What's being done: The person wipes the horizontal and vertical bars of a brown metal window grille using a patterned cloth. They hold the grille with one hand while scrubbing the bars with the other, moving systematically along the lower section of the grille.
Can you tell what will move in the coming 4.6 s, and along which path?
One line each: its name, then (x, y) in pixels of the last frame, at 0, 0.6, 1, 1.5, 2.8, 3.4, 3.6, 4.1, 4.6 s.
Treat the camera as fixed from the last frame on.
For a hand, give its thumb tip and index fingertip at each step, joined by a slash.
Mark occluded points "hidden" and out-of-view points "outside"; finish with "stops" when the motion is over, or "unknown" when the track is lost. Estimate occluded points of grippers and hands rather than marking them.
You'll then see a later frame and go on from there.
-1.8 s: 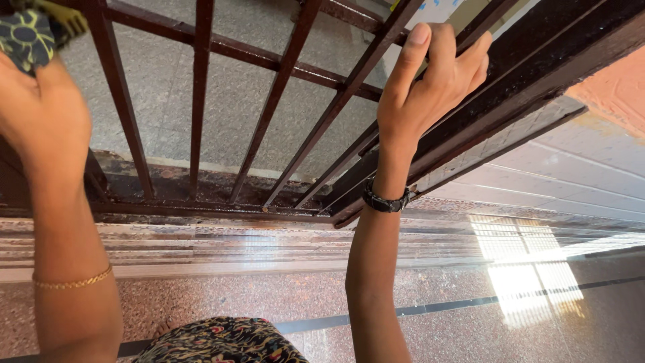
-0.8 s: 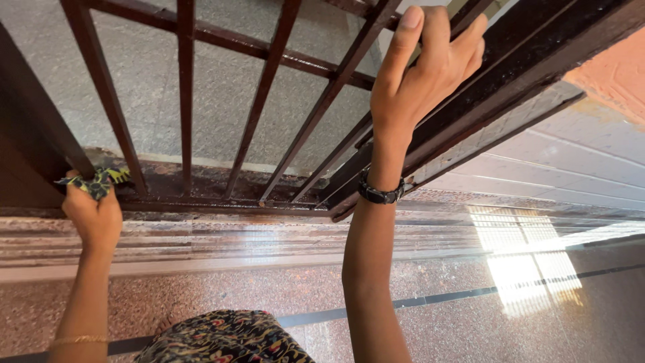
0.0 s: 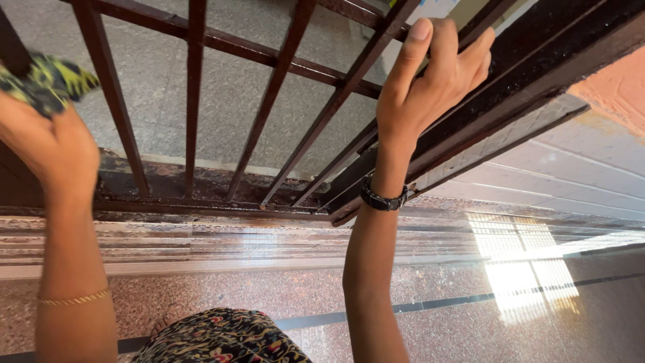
green and black patterned cloth: (46, 83) (97, 168) (25, 20) (76, 139) (89, 161) (88, 166) (48, 92) (69, 127) (99, 176)
left hand: (41, 100)/(49, 93) (100, 167)/(98, 158) (33, 42)/(50, 43) (76, 137)/(82, 143) (89, 166)/(94, 168) (100, 165)/(92, 163) (65, 112)/(53, 103) (72, 135)/(80, 135) (100, 180)/(93, 174)
right hand: (424, 26)/(418, 35) (426, 26)/(420, 37) (429, 27)/(423, 35) (427, 33)/(428, 12) (421, 37)/(427, 12) (422, 30)/(418, 36) (421, 30)/(422, 17) (421, 32)/(429, 7) (420, 30)/(417, 37)

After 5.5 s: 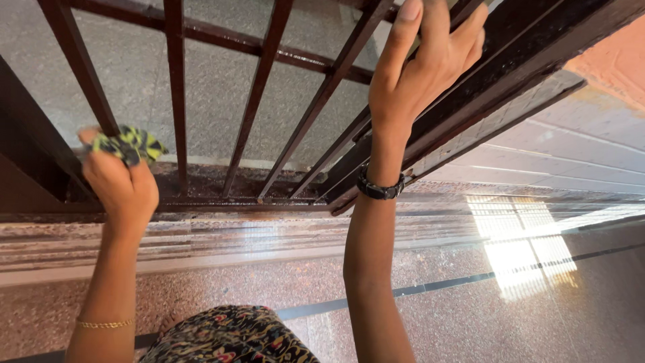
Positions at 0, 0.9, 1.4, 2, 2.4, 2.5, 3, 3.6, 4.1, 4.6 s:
green and black patterned cloth: (128, 146) (121, 55) (141, 164) (124, 253) (158, 224) (163, 218) (175, 204) (166, 196) (197, 208) (237, 205)
left hand: (125, 141)/(122, 143) (103, 54)/(124, 70) (127, 162)/(130, 159) (116, 248)/(104, 239) (137, 228)/(143, 221) (136, 223)/(156, 217) (77, 347)/(90, 337) (164, 201)/(153, 171) (184, 179)/(165, 149) (185, 180)/(162, 150)
right hand: (413, 9)/outside (414, 15)/(416, 28) (412, 16)/(414, 17) (421, 3)/outside (189, 226)/(185, 199) (159, 262)/(148, 234) (191, 217)/(177, 196) (164, 194)/(158, 165) (202, 202)/(209, 174) (245, 205)/(249, 199)

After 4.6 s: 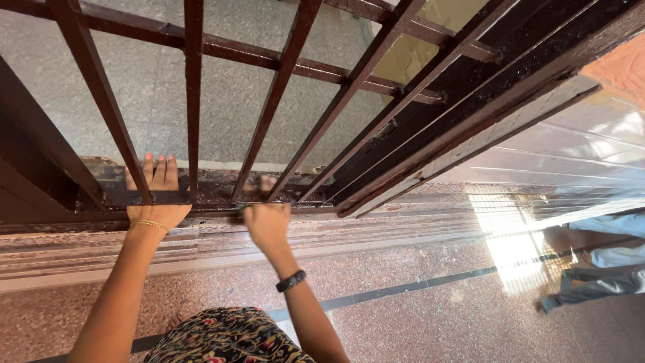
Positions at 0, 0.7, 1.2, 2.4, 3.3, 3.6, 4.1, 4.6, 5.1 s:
green and black patterned cloth: (242, 209) (247, 204) (241, 217) (304, 215) (297, 187) (257, 185) (292, 182) (268, 184) (256, 183)
right hand: (250, 208)/(254, 203) (243, 199)/(250, 174) (243, 223)/(248, 208) (295, 221)/(303, 214) (259, 207)/(277, 199) (221, 215)/(242, 215) (253, 200)/(279, 179) (242, 211)/(262, 209) (213, 221)/(234, 196)

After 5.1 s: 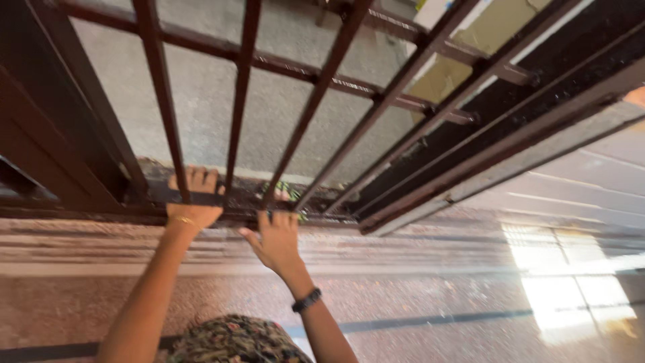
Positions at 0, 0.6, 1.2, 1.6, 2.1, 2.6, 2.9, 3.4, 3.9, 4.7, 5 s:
green and black patterned cloth: (283, 197) (321, 195) (286, 201) (325, 199) (282, 195) (284, 198) (280, 200) (270, 203) (313, 201) (298, 202) (251, 206)
left hand: (222, 190)/(212, 173) (218, 189)/(204, 173) (214, 193)/(202, 175) stops
right hand: (242, 232)/(262, 209) (282, 215)/(308, 198) (245, 232)/(270, 217) (287, 217)/(315, 194) (243, 225)/(269, 209) (243, 228)/(267, 225) (251, 230)/(272, 227) (223, 228)/(254, 213) (270, 217)/(297, 217) (266, 217)/(281, 215) (219, 237)/(243, 215)

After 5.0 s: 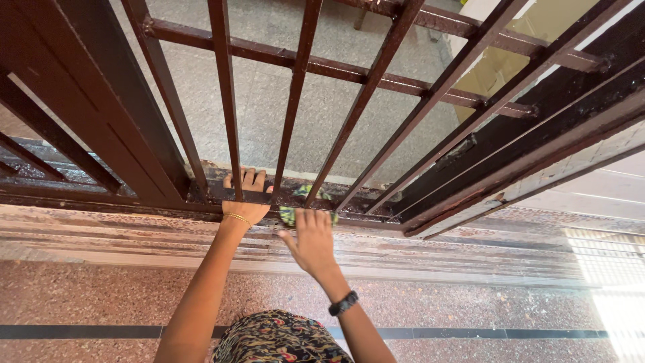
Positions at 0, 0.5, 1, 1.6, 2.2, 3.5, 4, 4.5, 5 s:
green and black patterned cloth: (307, 205) (340, 202) (363, 202) (334, 204) (310, 201) (313, 203) (360, 202) (343, 202) (301, 201)
right hand: (279, 231)/(299, 213) (306, 220)/(327, 218) (339, 218)/(358, 219) (304, 227)/(327, 213) (276, 228)/(299, 206) (276, 224)/(301, 215) (330, 211)/(355, 204) (318, 219)/(338, 232) (267, 229)/(291, 213)

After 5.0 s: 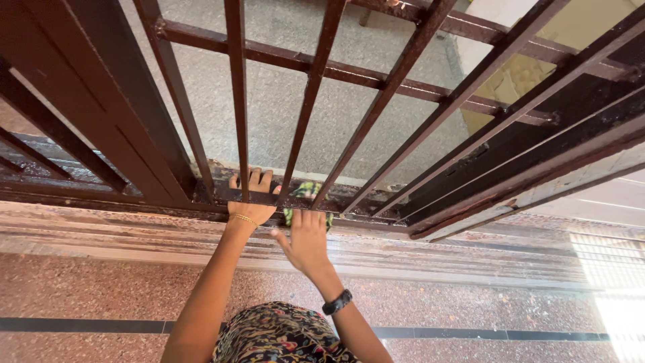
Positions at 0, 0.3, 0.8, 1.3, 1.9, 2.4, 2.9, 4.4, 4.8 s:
green and black patterned cloth: (308, 203) (344, 200) (306, 199) (376, 202) (366, 201) (317, 205) (330, 202) (329, 206) (359, 205)
right hand: (273, 231)/(297, 214) (318, 220)/(339, 211) (272, 225)/(299, 205) (334, 219)/(358, 220) (332, 216)/(357, 198) (283, 230)/(305, 215) (292, 226)/(318, 221) (289, 228)/(316, 219) (327, 216)/(347, 221)

